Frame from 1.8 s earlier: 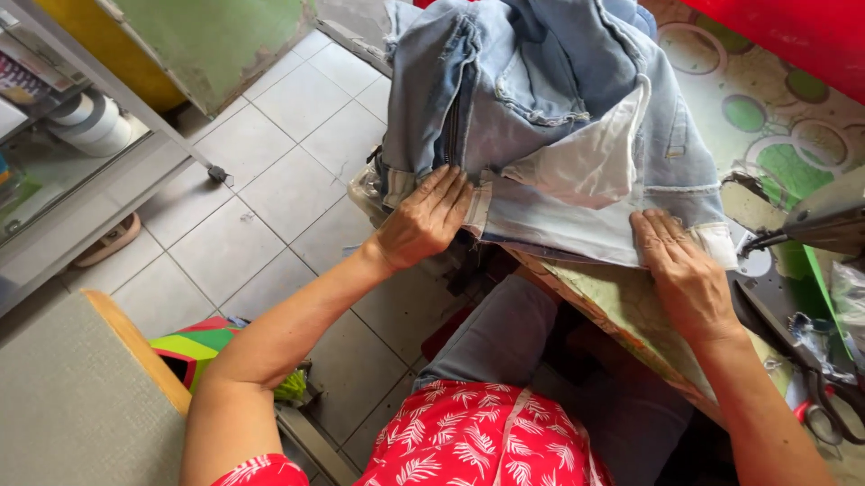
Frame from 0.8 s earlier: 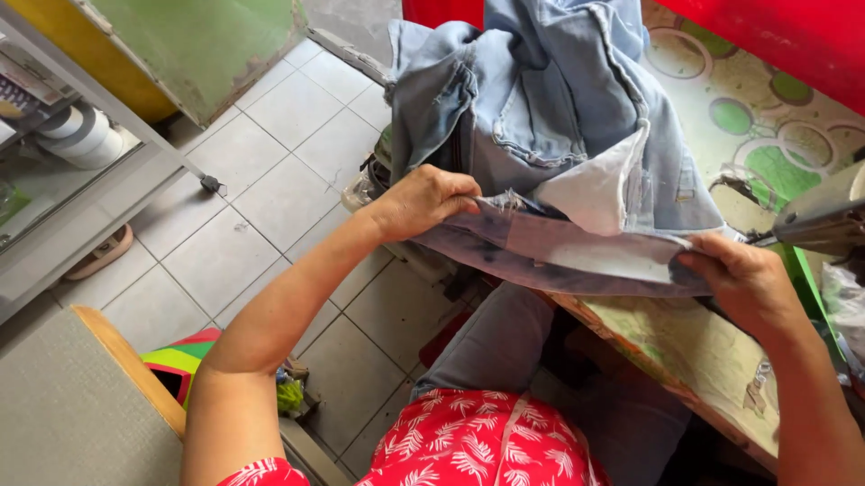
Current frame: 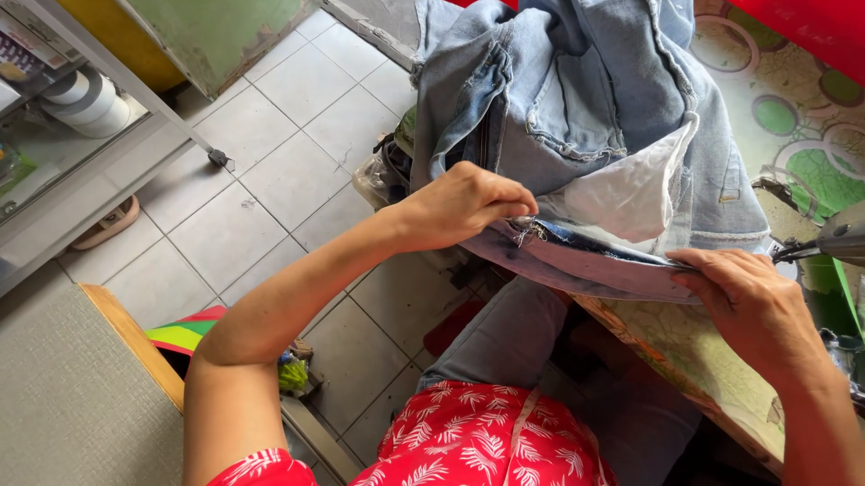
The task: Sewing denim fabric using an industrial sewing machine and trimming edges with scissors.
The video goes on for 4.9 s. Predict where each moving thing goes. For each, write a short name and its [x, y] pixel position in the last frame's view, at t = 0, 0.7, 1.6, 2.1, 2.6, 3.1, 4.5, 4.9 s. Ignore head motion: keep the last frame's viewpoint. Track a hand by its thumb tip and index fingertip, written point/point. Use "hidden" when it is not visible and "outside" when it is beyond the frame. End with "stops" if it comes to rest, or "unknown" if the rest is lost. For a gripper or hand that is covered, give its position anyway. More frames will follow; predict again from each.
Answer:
left hand: [526, 213]/[535, 213] [531, 232]/[544, 228] [526, 221]/[532, 214] [528, 220]/[537, 214] [525, 228]/[530, 229] [521, 233]/[529, 225] [534, 234]/[523, 237] [522, 226]/[525, 219]
right hand: [682, 280]/[673, 256] [682, 274]/[670, 259] [544, 243]/[538, 227] [527, 240]/[536, 217] [528, 242]/[534, 235] [534, 243]/[534, 240] [657, 259]/[657, 253] [657, 260]/[657, 257]

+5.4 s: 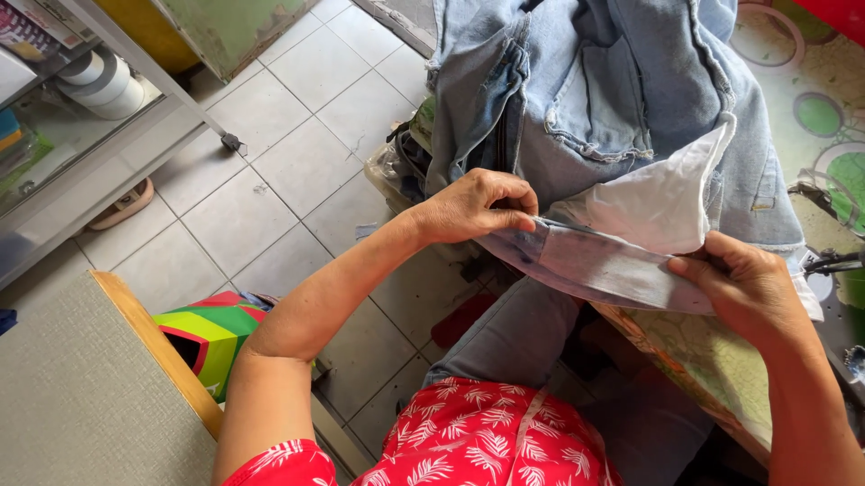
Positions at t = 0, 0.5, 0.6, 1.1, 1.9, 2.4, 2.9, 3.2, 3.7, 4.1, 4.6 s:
light blue denim jeans: [605, 157] [606, 158] [602, 158] [604, 159] [602, 157] [606, 156] [605, 156] [609, 156] [617, 151] [641, 150] [682, 141]
left hand: [535, 227]/[528, 225] [548, 239]/[543, 231] [538, 241]/[538, 230] [534, 235]/[531, 235] [518, 228]/[537, 241] [531, 250]/[521, 249] [534, 242]/[537, 233] [539, 234]/[524, 231] [560, 196]/[548, 197] [573, 159]/[560, 158] [590, 112]/[596, 95]
right hand: [673, 266]/[683, 271] [676, 276]/[674, 271] [674, 277]/[673, 270] [672, 283]/[675, 277] [672, 280]/[673, 273] [676, 279]/[674, 270] [675, 279]/[676, 275] [683, 286]/[690, 281] [750, 309]/[752, 300] [798, 288]/[810, 290] [820, 293]/[839, 267]

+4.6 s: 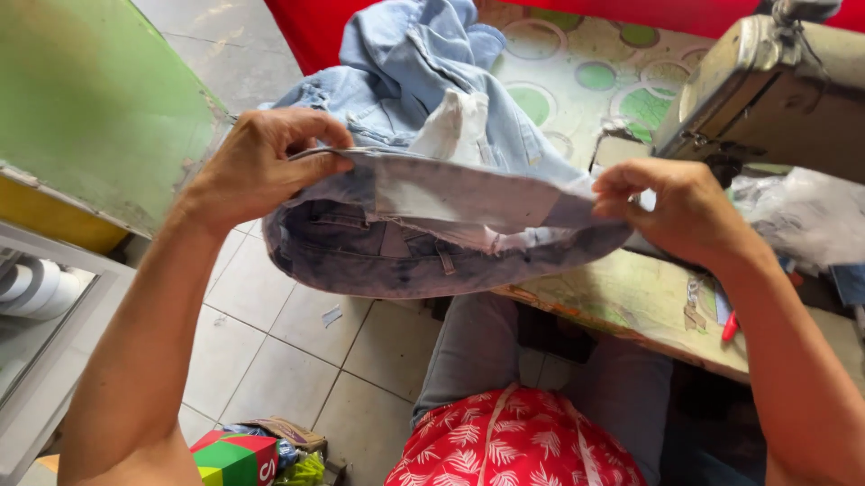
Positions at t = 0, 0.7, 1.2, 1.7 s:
light blue denim jeans: [432, 155] [439, 166] [386, 157] [426, 133]
left hand: [350, 164]/[350, 152] [345, 110]/[345, 116] [262, 65]/[272, 43] outside/[557, 19]
right hand: [599, 214]/[597, 191] [603, 142]/[605, 136] [491, 187]/[482, 176] [522, 220]/[516, 213]

